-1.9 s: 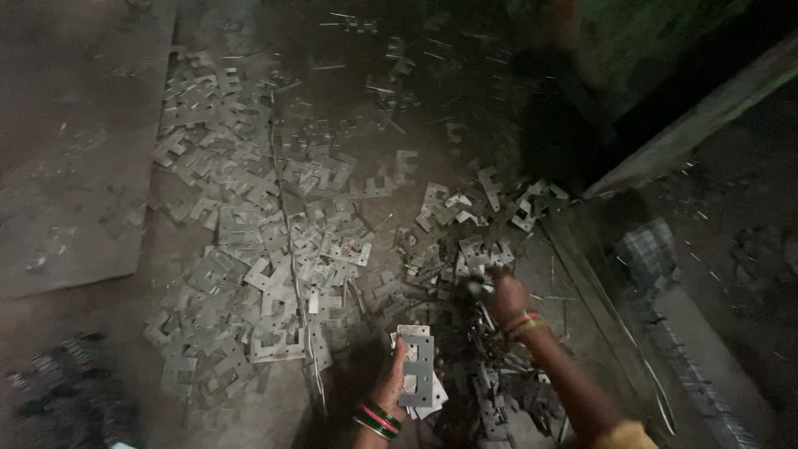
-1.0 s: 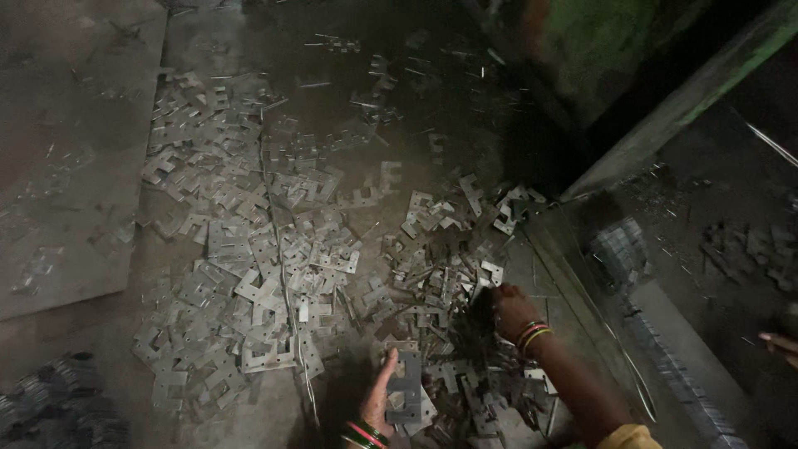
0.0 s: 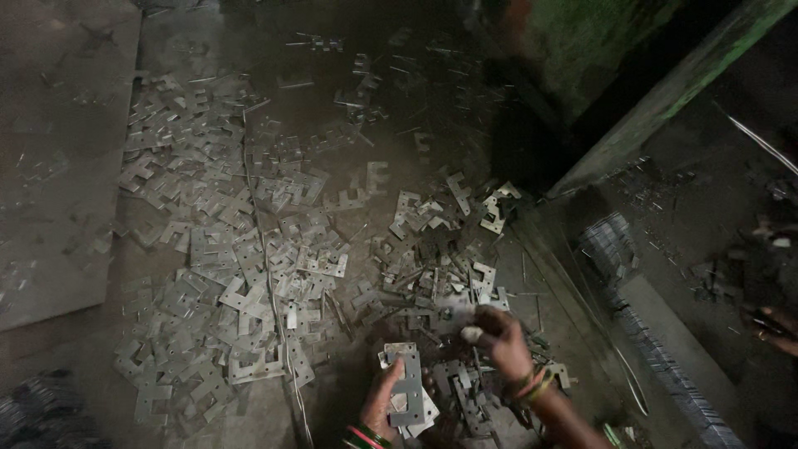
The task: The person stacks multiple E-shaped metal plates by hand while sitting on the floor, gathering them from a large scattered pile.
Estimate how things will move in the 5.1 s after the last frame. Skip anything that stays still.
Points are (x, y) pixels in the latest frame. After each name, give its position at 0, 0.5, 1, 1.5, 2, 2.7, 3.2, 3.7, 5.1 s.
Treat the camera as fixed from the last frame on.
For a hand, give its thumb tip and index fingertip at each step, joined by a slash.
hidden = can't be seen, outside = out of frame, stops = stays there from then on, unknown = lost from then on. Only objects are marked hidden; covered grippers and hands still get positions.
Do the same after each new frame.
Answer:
stack of E-shaped metal plates: (407, 388) (406, 413) (408, 389) (402, 399) (401, 396) (406, 400) (394, 396) stops
left hand: (397, 359)/(408, 364) (402, 410)/(405, 372) (394, 371)/(408, 365) (383, 370)/(393, 365) (381, 373)/(393, 368) (381, 372)/(385, 367) (386, 379)/(394, 368) (372, 366)/(401, 365) (405, 440)/(396, 382)
right hand: (474, 335)/(467, 316) (490, 313)/(480, 290) (477, 340)/(467, 305) (492, 288)/(507, 264) (491, 293)/(505, 271) (454, 287)/(445, 267) (481, 332)/(478, 318) (474, 313)/(466, 301) (482, 292)/(477, 281)

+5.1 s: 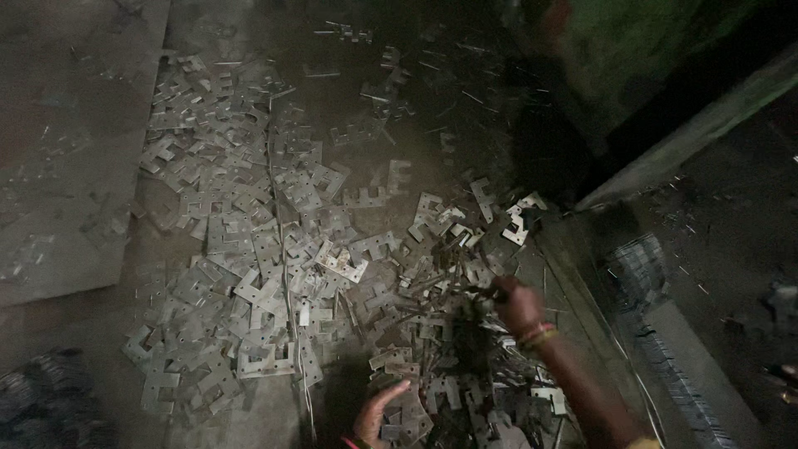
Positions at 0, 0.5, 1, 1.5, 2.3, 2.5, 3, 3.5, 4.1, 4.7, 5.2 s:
stack of E-shaped metal plates: (401, 398) (400, 390) (405, 390) (403, 394) (391, 409) (391, 410) (393, 407) (382, 403) (353, 419) (365, 419) (365, 401)
left hand: (405, 445)/(399, 384) (374, 370)/(382, 358) (401, 389)/(411, 386) (407, 394)/(405, 379) (372, 385)/(384, 377) (369, 388)/(381, 381) (369, 392)/(383, 380) (356, 379)/(370, 374) (326, 426)/(345, 391) (333, 413)/(344, 385) (335, 382)/(353, 379)
right hand: (494, 300)/(489, 288) (455, 351)/(449, 317) (477, 357)/(480, 336) (466, 386)/(465, 377) (446, 344)/(450, 319) (464, 330)/(464, 302) (461, 335)/(464, 316) (435, 366)/(421, 356) (391, 305)/(390, 289) (384, 342)/(395, 301) (404, 363)/(401, 323)

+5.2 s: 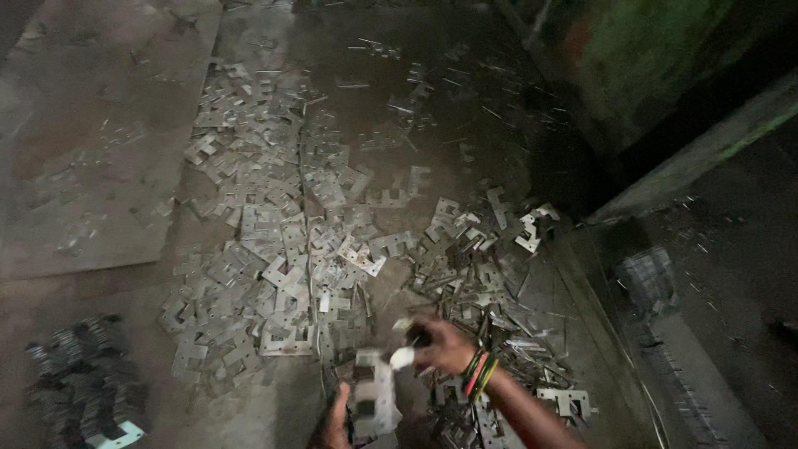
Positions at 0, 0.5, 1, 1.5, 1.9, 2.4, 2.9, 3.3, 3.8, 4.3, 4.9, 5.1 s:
stack of E-shaped metal plates: (372, 397) (379, 395) (383, 403) (387, 401) (400, 396) (389, 406) (384, 402) (372, 403) (380, 400) (381, 401) (395, 396) (395, 399)
left hand: (343, 376)/(361, 374) (376, 409)/(379, 379) (376, 429)/(381, 386) (390, 427)/(387, 391) (380, 379)/(388, 368) (381, 401)/(388, 384) (368, 407)/(369, 381) (371, 429)/(370, 392) (376, 417)/(381, 384) (381, 440)/(372, 393) (372, 378)/(381, 374) (383, 386)/(394, 383)
right hand: (412, 357)/(411, 320) (484, 311)/(487, 284) (485, 317)/(492, 286) (481, 340)/(486, 317) (461, 355)/(452, 350) (440, 306)/(451, 270) (433, 317)/(444, 316) (428, 332)/(427, 312) (474, 290)/(465, 279) (464, 311)/(467, 310) (457, 321)/(469, 317) (456, 320)/(461, 309)

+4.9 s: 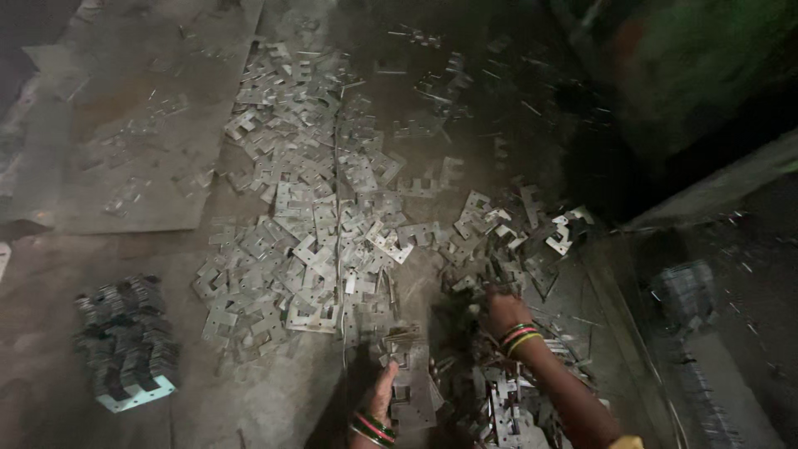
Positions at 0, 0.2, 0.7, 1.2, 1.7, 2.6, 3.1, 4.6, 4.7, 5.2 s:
stack of E-shaped metal plates: (410, 380) (410, 383) (409, 384) (407, 386) (409, 384) (405, 388) (407, 387) (407, 388) (406, 386) (401, 396)
left hand: (389, 360)/(397, 357) (400, 369)/(410, 367) (398, 366)/(412, 367) (392, 395)/(403, 372) (406, 423)/(399, 376) (394, 418)/(397, 385) (394, 415)/(398, 379) (383, 369)/(369, 352) (383, 380)/(369, 359) (384, 389)/(381, 368)
right hand: (480, 313)/(491, 311) (477, 313)/(484, 302) (478, 329)/(473, 313) (495, 335)/(486, 314) (478, 342)/(465, 331) (496, 305)/(493, 296) (469, 317)/(464, 307) (514, 310)/(504, 300) (520, 314)/(509, 305) (435, 327)/(442, 292)

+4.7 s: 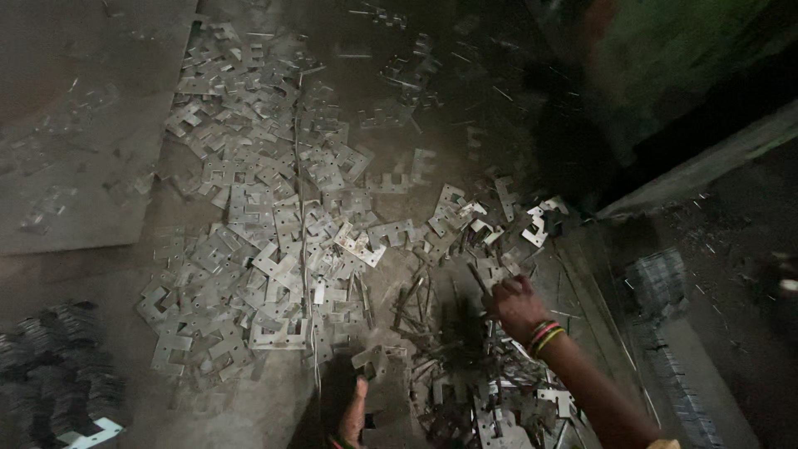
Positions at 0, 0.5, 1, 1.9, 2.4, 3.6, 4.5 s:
stack of E-shaped metal plates: (387, 394) (382, 406) (368, 420) (398, 416) (369, 398) (382, 399) (392, 403)
left hand: (362, 390)/(347, 368) (363, 401)/(360, 378) (366, 404)/(370, 395) outside/(417, 410) (333, 389)/(331, 366) (341, 363)/(359, 342) (345, 369)/(372, 355)
right hand: (500, 313)/(489, 304) (413, 334)/(419, 297) (466, 350)/(470, 326) (408, 437)/(400, 385) (389, 424)/(392, 371) (396, 430)/(401, 370) (415, 428)/(409, 368)

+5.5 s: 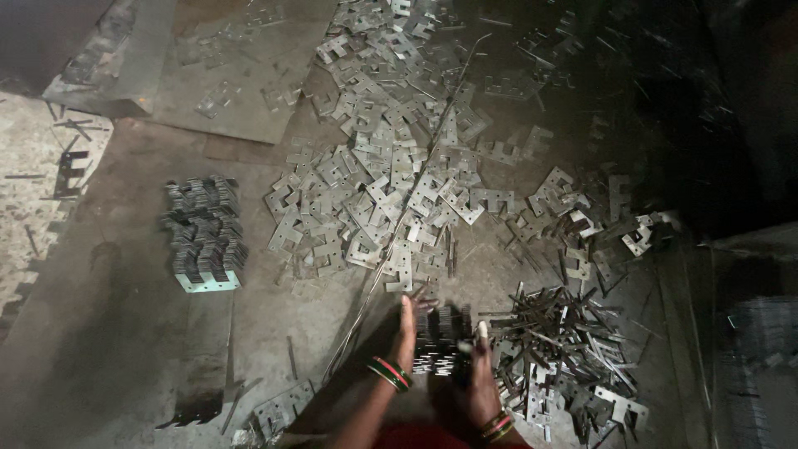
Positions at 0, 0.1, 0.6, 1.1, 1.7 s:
stack of E-shaped metal plates: (440, 343) (440, 339) (440, 343) (444, 346) (457, 359)
left hand: (401, 299)/(428, 297) (408, 298)/(427, 299) (417, 304)/(438, 299) (412, 319)/(426, 311) (444, 382)/(447, 325)
right hand: (459, 365)/(465, 342) (441, 375)/(467, 337) (436, 381)/(459, 333) (455, 368)/(475, 321) (450, 385)/(472, 340)

